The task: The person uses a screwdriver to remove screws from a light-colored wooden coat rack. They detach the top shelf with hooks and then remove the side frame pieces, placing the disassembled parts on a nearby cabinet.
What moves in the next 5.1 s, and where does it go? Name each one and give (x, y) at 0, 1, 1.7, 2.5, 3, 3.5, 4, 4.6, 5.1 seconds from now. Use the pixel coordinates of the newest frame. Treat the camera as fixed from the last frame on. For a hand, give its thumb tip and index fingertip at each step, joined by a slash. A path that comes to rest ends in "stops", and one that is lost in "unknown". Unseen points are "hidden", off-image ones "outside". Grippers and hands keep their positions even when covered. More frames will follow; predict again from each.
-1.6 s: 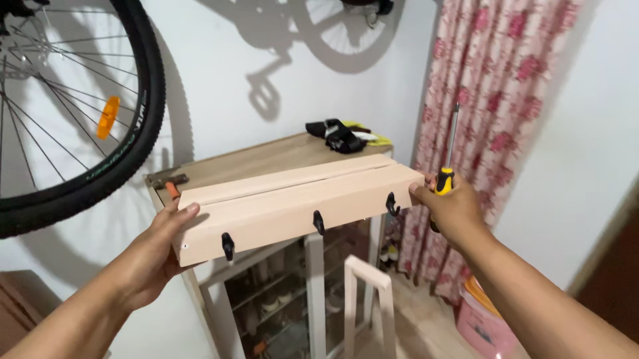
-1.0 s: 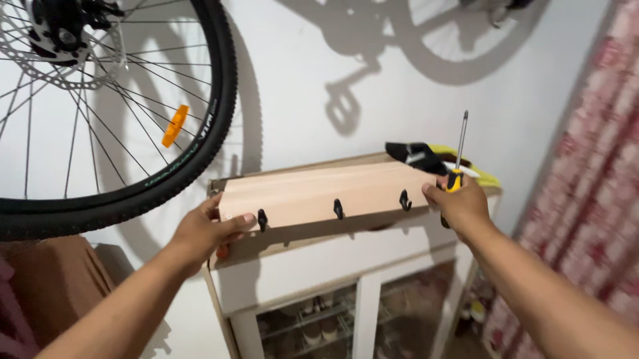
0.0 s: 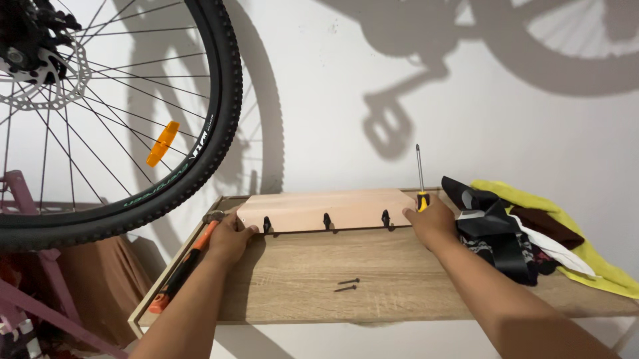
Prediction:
yellow and black screwdriver: (422, 194) (410, 194) (412, 203) (404, 196) outside outside outside outside outside
left hand: (255, 228)/(247, 212) (257, 242)/(243, 218) (260, 243)/(241, 217) (246, 300)/(237, 290) outside outside outside outside outside
right hand: (404, 212)/(420, 204) (401, 211)/(419, 206) (404, 227)/(419, 221) (395, 214)/(405, 206) outside outside outside outside outside

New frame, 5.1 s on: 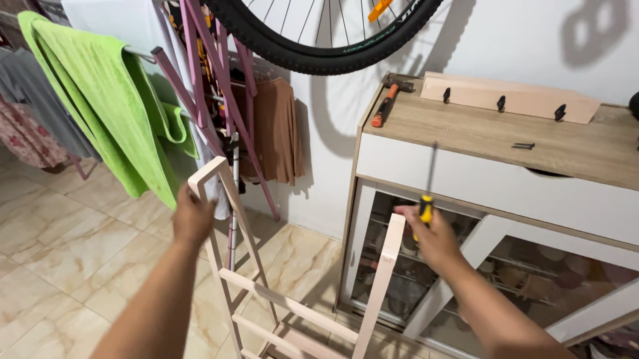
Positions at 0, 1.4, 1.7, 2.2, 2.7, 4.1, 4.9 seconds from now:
yellow and black screwdriver: (427, 199) outside outside outside outside outside (387, 358)
left hand: (215, 200)/(192, 183) (325, 329)/(327, 334) (321, 326)/(324, 334) stops
right hand: (411, 214)/(407, 217) outside outside outside outside outside outside

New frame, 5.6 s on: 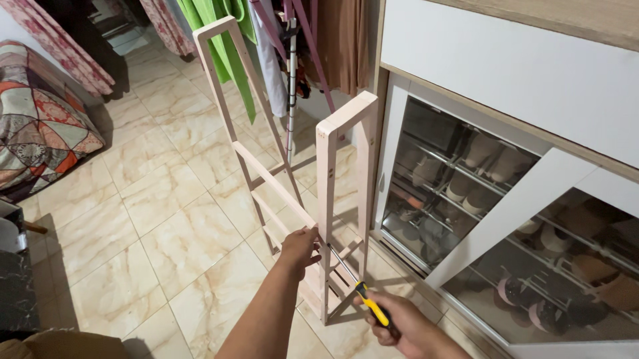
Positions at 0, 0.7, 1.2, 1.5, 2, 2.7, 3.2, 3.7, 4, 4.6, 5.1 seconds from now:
right hand: (369, 297)/(366, 305) (367, 299)/(367, 293) (366, 298)/(367, 300) (368, 293)/(364, 298) (370, 290)/(364, 302) (364, 296)/(373, 296) (365, 300)/(372, 296) (368, 298)/(380, 291) (372, 292)/(358, 301) (367, 303)/(375, 295) (366, 299)/(375, 291)

